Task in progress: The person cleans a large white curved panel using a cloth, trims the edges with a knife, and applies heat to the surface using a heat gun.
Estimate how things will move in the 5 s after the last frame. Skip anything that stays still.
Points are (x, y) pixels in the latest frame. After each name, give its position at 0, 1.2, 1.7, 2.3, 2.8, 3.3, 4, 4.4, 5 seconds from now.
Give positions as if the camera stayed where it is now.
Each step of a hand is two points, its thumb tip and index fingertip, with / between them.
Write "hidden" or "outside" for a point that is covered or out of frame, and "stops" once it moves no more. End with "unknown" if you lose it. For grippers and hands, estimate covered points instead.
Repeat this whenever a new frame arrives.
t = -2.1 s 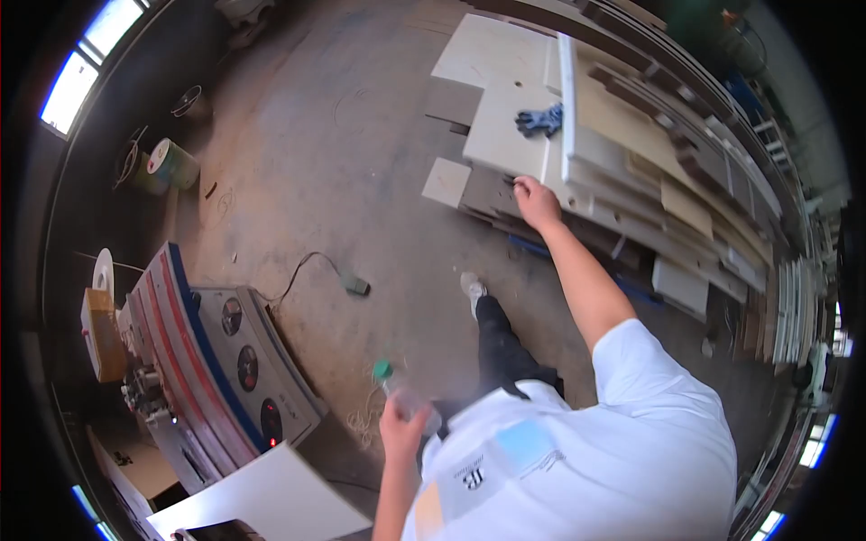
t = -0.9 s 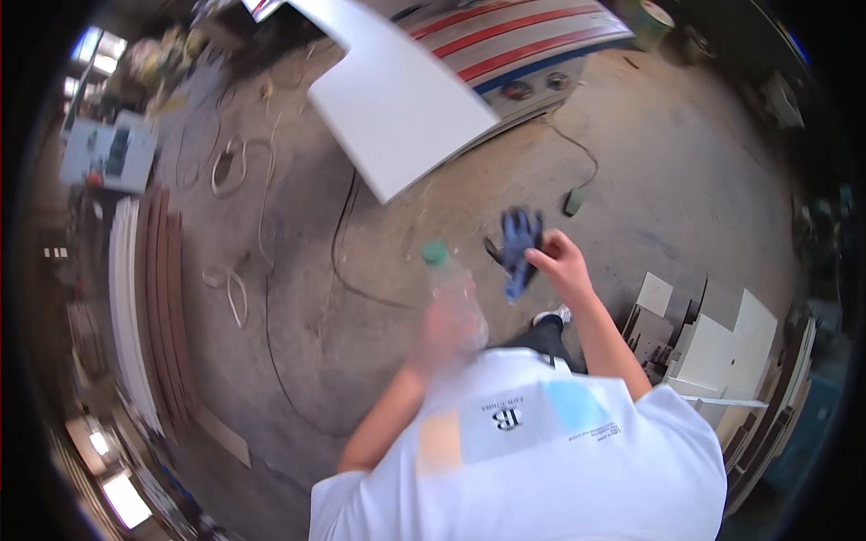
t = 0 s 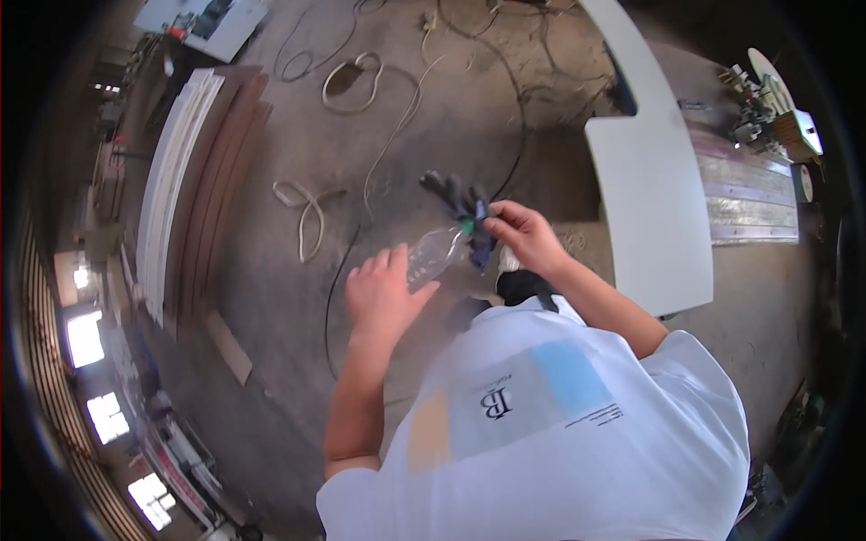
clear plastic bottle with green cap: (430, 256) outside outside outside outside outside outside outside outside
blue and black work glove: (467, 214) outside outside outside outside outside outside outside outside
left hand: (429, 288)/(402, 251) (427, 7)/outside outside outside outside outside outside outside outside
right hand: (488, 222)/(479, 219) outside outside outside outside outside outside outside outside

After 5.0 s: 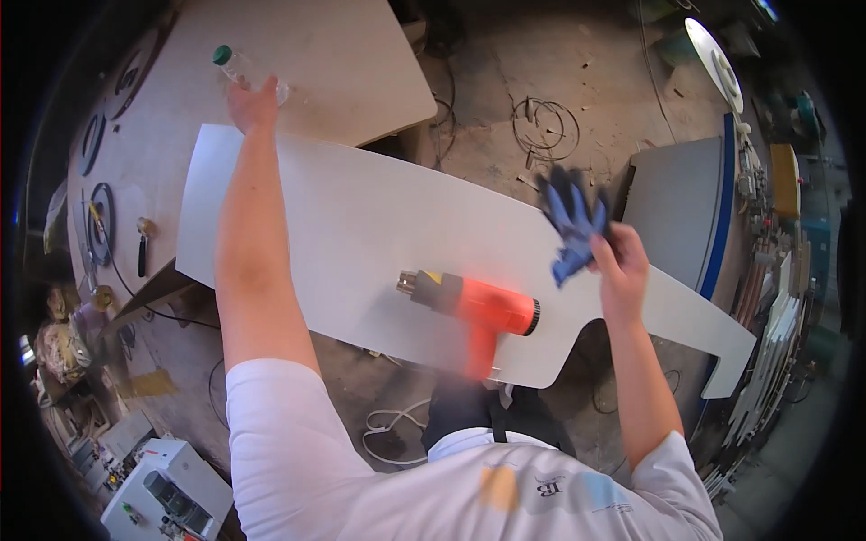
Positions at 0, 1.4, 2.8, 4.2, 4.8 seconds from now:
clear plastic bottle with green cap: (252, 77) (382, 104) hidden hidden hidden
blue and black work glove: (574, 225) (446, 61) hidden hidden hidden
left hand: (278, 75)/(245, 81) (517, 377)/(514, 368) (567, 332)/(555, 329) (576, 314)/(573, 327) (577, 315)/(574, 326)
right hand: (595, 238)/(600, 230) (679, 338)/(674, 344) (667, 269)/(666, 253) (671, 275)/(671, 260) (671, 274)/(671, 260)

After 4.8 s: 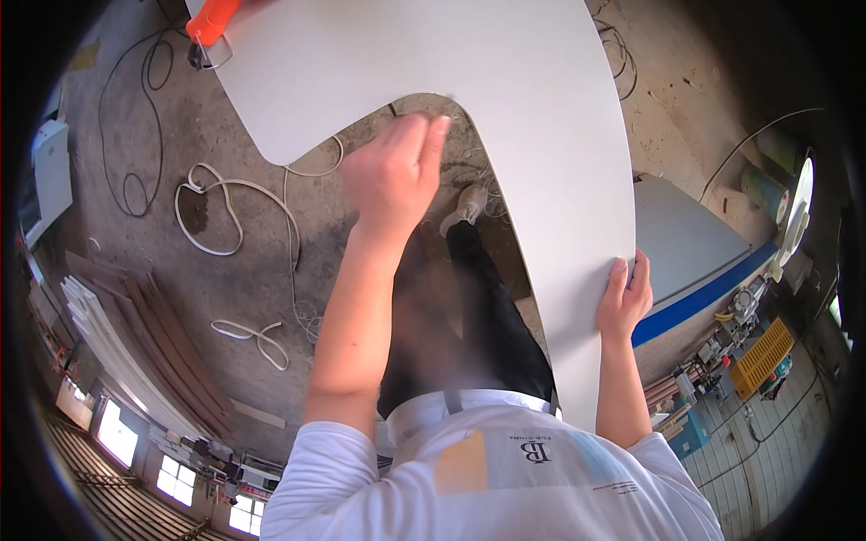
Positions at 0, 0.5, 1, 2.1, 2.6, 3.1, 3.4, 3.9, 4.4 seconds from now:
black utility knife: hidden hidden (399, 101) (376, 103) (417, 90) (359, 109) (341, 263) (317, 304) (303, 284)
left hand: (445, 115)/(427, 138) (434, 107)/(416, 142) (410, 105)/(398, 139) (400, 108)/(393, 147) (429, 99)/(416, 142) (382, 113)/(385, 141) (339, 247)/(356, 255) (297, 276)/(316, 280) (287, 259)/(308, 266)
right hand: (620, 258)/(630, 248) (620, 258)/(631, 247) (621, 258)/(631, 249) (620, 258)/(629, 249) (620, 256)/(630, 246) (619, 257)/(632, 246) (507, 244)/(567, 182) (340, 287)/(327, 266) (355, 283)/(356, 267)

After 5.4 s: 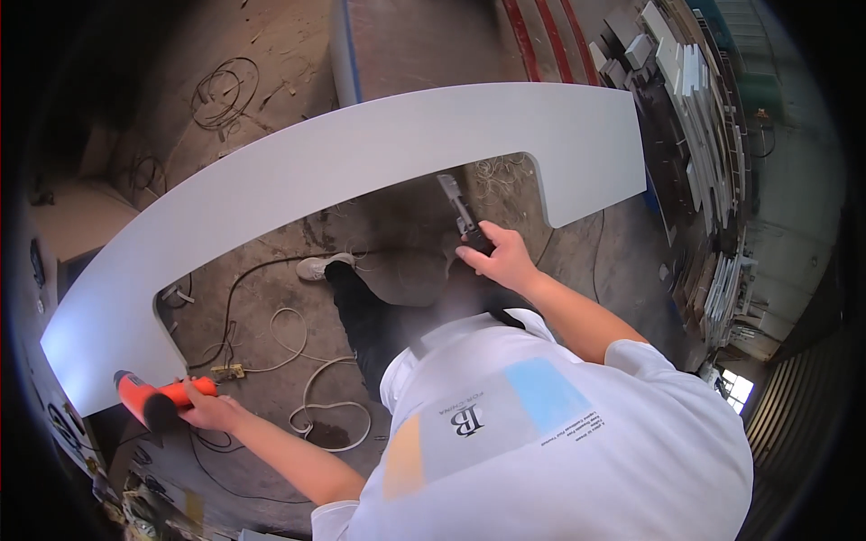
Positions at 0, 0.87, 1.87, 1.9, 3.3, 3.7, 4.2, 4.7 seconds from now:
orange heat gun: (146, 400) (444, 302) (474, 248) (471, 245) (480, 235) (487, 232) (470, 241) (470, 238)
black utility knife: (467, 220) (564, 93) hidden hidden hidden hidden hidden hidden
left hand: (185, 378)/(170, 378) (445, 316)/(438, 318) (457, 279)/(443, 251) (459, 277)/(442, 251) (459, 254)/(450, 242) (467, 252)/(455, 238) (452, 260)/(440, 242) (457, 260)/(443, 247)
right hand: (462, 253)/(471, 245) (558, 98)/(569, 81) (561, 170)/(563, 161) (560, 170)/(563, 162) (566, 169)/(571, 159) (566, 172)/(583, 157) stops

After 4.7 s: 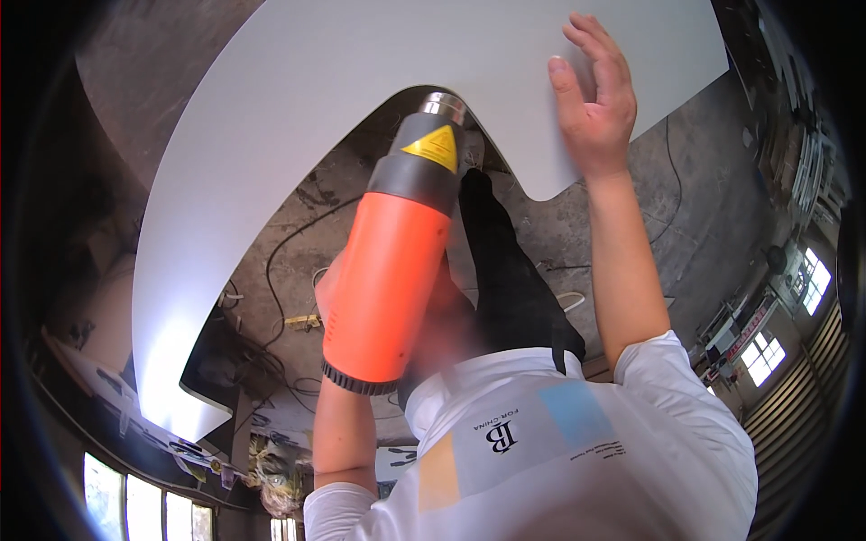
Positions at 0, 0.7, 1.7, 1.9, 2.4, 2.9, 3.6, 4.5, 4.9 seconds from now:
orange heat gun: (395, 250) (394, 249) (125, 95) (128, 86) stops
left hand: (398, 271)/(380, 251) (408, 271)/(389, 249) (152, 131)/(128, 124) (156, 111)/(126, 115) (160, 108)/(128, 111) (142, 134)/(88, 146) (424, 89)/(439, 44) (447, 100)/(466, 65) (449, 102)/(462, 65)

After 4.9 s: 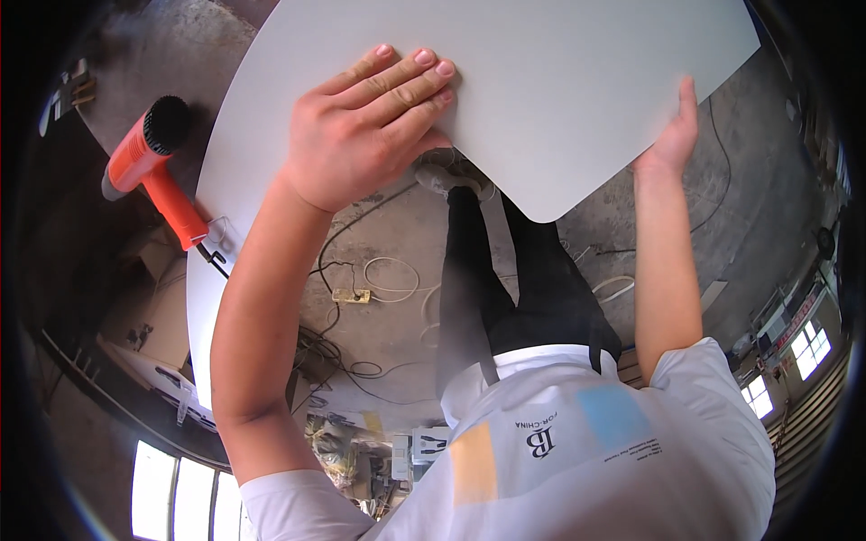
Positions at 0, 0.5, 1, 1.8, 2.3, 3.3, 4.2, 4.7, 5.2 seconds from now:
black utility knife: hidden hidden hidden hidden outside (423, 179) (411, 136) (431, 138) (486, 219)
left hand: (436, 129)/(440, 90) (441, 134)/(441, 93) (434, 129)/(437, 94) (353, 273)/(358, 261) (399, 197)/(360, 178) (438, 194)/(418, 184) (413, 155)/(416, 151) (431, 162)/(426, 155) (507, 236)/(500, 223)
right hand: (689, 79)/(653, 54) (688, 79)/(653, 54) (690, 79)/(657, 52) (746, 67)/(744, 50) outside (528, 188)/(533, 164) (532, 169)/(536, 154) (532, 167)/(536, 154) (491, 201)/(503, 194)

